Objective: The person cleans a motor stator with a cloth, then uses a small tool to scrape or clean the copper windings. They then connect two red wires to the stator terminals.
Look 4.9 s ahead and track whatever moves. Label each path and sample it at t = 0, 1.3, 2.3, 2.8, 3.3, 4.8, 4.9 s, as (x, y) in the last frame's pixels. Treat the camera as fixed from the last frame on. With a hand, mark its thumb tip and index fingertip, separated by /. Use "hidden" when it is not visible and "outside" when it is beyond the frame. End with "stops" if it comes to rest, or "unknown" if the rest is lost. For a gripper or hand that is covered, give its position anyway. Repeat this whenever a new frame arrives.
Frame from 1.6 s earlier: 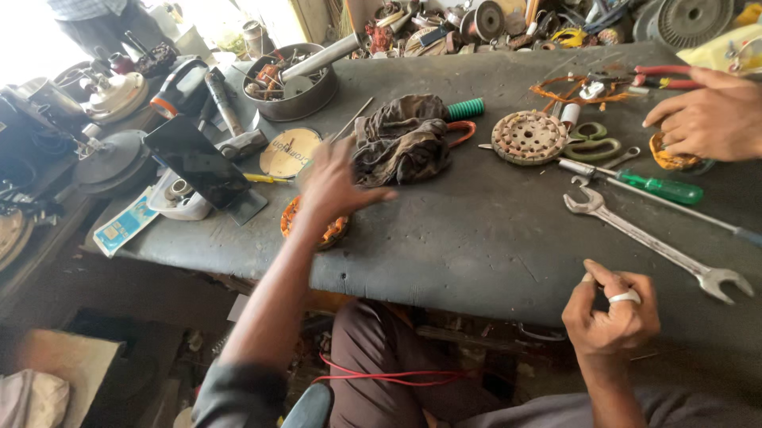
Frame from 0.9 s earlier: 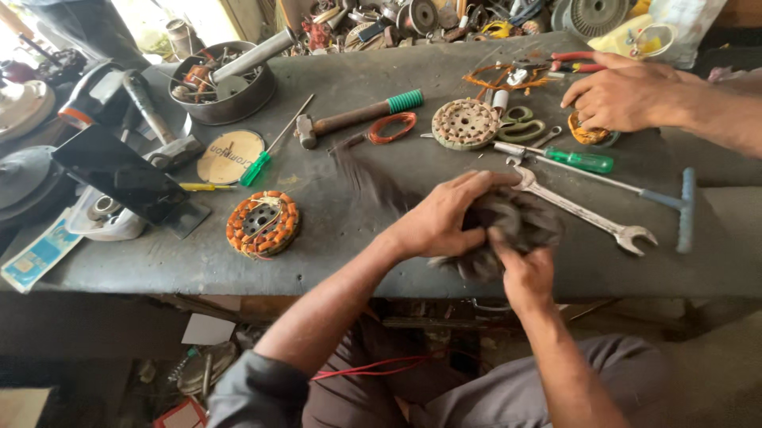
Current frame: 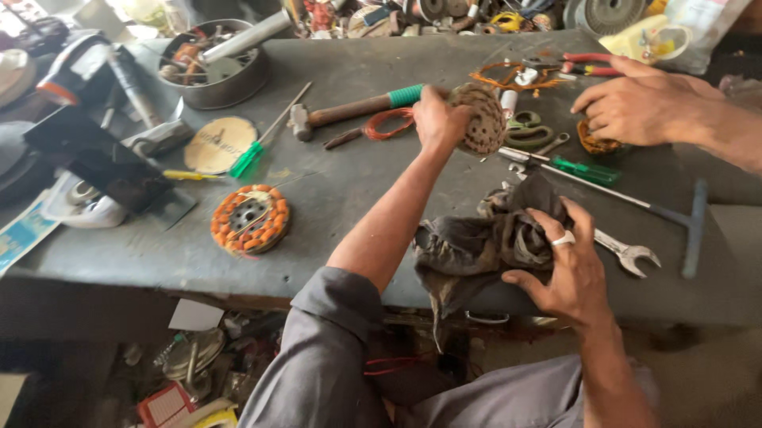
dark grey cloth rag: (488, 244) hidden (467, 185) (430, 198) (413, 165) hidden (423, 200)
dusty stator with copper windings: (476, 119) (413, 141) (416, 147) (413, 151) (404, 147) hidden hidden
left hand: (467, 105)/(443, 92) (388, 125)/(396, 111) (407, 146)/(410, 125) (390, 142)/(401, 121) (384, 150)/(395, 125) (442, 148)/(443, 139) (439, 148)/(442, 137)

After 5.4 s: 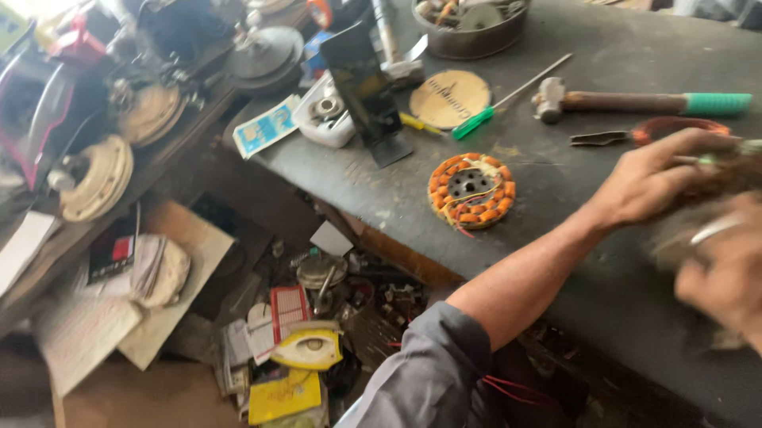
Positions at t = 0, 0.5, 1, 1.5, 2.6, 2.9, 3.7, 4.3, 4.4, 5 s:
dark grey cloth rag: (697, 238) (717, 310) outside outside (675, 257) (704, 157) hidden hidden hidden (733, 221)
dusty stator with copper windings: (726, 176) (713, 184) (733, 199) (708, 175) (679, 169) (658, 174) (680, 134) (674, 132) (687, 133) (663, 84)
left hand: (712, 174)/(726, 145) (733, 204)/(749, 148) (730, 223)/(749, 163) (761, 139)/(732, 129) (667, 127)/(693, 132) (666, 120)/(690, 126) (631, 92)/(652, 104) (622, 93)/(648, 101) (622, 94)/(647, 102) (591, 69)/(612, 79)
right hand: (717, 251)/(724, 220) (715, 301)/(711, 267) outside outside (669, 231)/(662, 206) (714, 207)/(720, 174) outside outside outside outside

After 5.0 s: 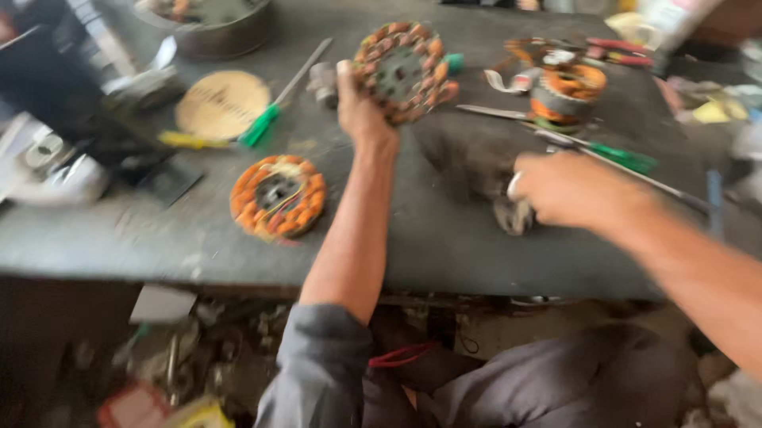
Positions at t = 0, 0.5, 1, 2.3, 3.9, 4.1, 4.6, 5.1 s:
dark grey cloth rag: (482, 169) (442, 206) (489, 137) (529, 184) (502, 195) (535, 173) (575, 197) (564, 201)
dusty stator with copper windings: (400, 73) (372, 77) (416, 100) (456, 216) (448, 205) (448, 205) (483, 239) (463, 241)
left hand: (340, 69)/(362, 75) (309, 78)/(333, 58) (403, 75)/(402, 69) (461, 279)/(412, 181) (441, 248)/(378, 201) (472, 268)/(406, 182) (503, 280)/(459, 178) (478, 294)/(469, 195)
right hand: (547, 204)/(521, 198) (456, 207)/(427, 191) (496, 157)/(470, 140) (548, 227)/(541, 198) (526, 224)/(514, 199) (542, 216)/(532, 190) (568, 233)/(558, 207) (566, 236)/(549, 212)

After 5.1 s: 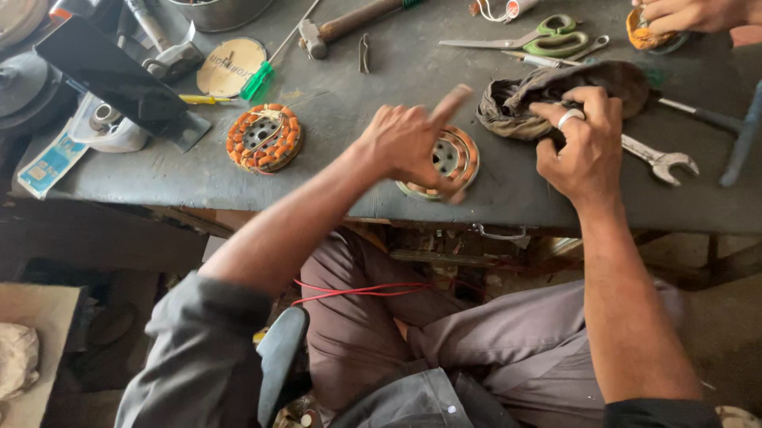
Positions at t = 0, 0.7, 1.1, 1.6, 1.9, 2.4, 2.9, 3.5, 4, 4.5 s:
dark grey cloth rag: (554, 97) (533, 93) (529, 87) (533, 79) stops
dusty stator with copper windings: (441, 160) (441, 160) (441, 160) (441, 160) (441, 160) (441, 160) (447, 149) (450, 146) stops
left hand: (448, 194)/(451, 101) (469, 153)/(433, 61) (431, 199)/(411, 83) (456, 37)/(441, 16) (454, 54)/(439, 46) (456, 109)/(463, 93) (460, 168)/(471, 164) (467, 171)/(474, 163) (471, 174)/(480, 167) (467, 172)/(472, 164)
right hand: (559, 138)/(538, 112) (556, 134)/(533, 105) (532, 138)/(530, 94) (490, 152)/(489, 134) (471, 173)/(460, 159) (480, 165)/(483, 159) (480, 173)/(484, 167) (476, 170)/(481, 163) (480, 168)/(485, 167) (481, 164)/(487, 157)

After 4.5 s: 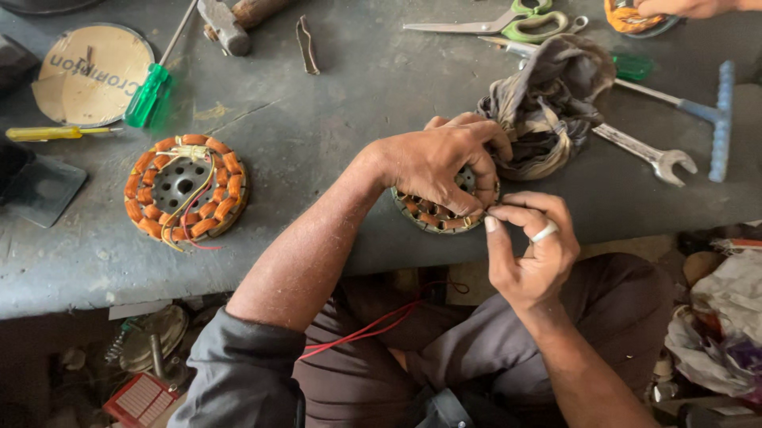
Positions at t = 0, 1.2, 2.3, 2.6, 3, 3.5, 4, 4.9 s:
left hand: (468, 220)/(472, 209) (470, 221)/(472, 207) (466, 220)/(467, 206) (467, 217)/(479, 196) (466, 211)/(498, 171) (467, 216)/(509, 152) stops
right hand: (490, 216)/(499, 209) (490, 217)/(502, 206) (484, 210)/(496, 215) (481, 205)/(495, 211) (489, 228)/(500, 211) (497, 223)/(502, 215) (476, 222)/(497, 205) (488, 234)/(520, 216)

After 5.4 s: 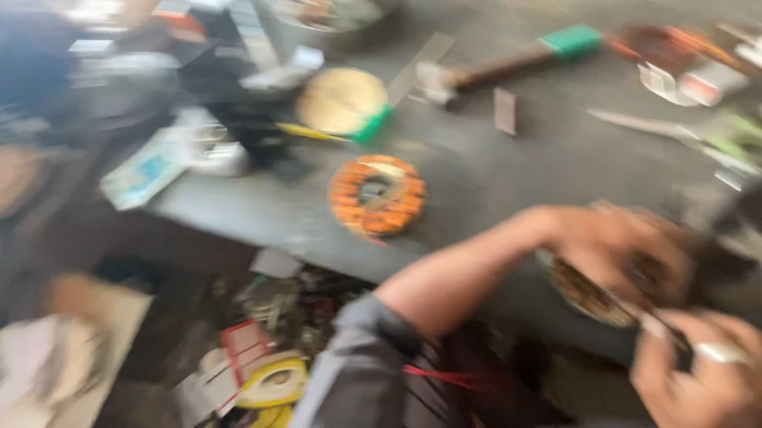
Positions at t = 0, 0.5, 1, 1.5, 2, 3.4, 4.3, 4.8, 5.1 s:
dusty stator with copper windings: (601, 279) (604, 267) (606, 269) (595, 261) stops
small folded metal scraper: (505, 112) (505, 112) (505, 112) (505, 112) (505, 112) (505, 112) (500, 95) (587, 231) (674, 366)
left hand: (637, 314)/(668, 298) (643, 302)/(700, 264) (641, 304)/(650, 294) (616, 294)/(631, 283) (614, 297)/(621, 287) (613, 297)/(627, 289) (495, 101)/(489, 89) (604, 275)/(617, 277) (622, 380)/(635, 379)
right hand: (659, 327)/(666, 325) (667, 319)/(668, 316) (657, 320)/(669, 323) (644, 299)/(646, 309) (639, 305)/(654, 301) (690, 321)/(697, 316) outside/(733, 301) outside/(739, 339) (667, 382)/(677, 363)

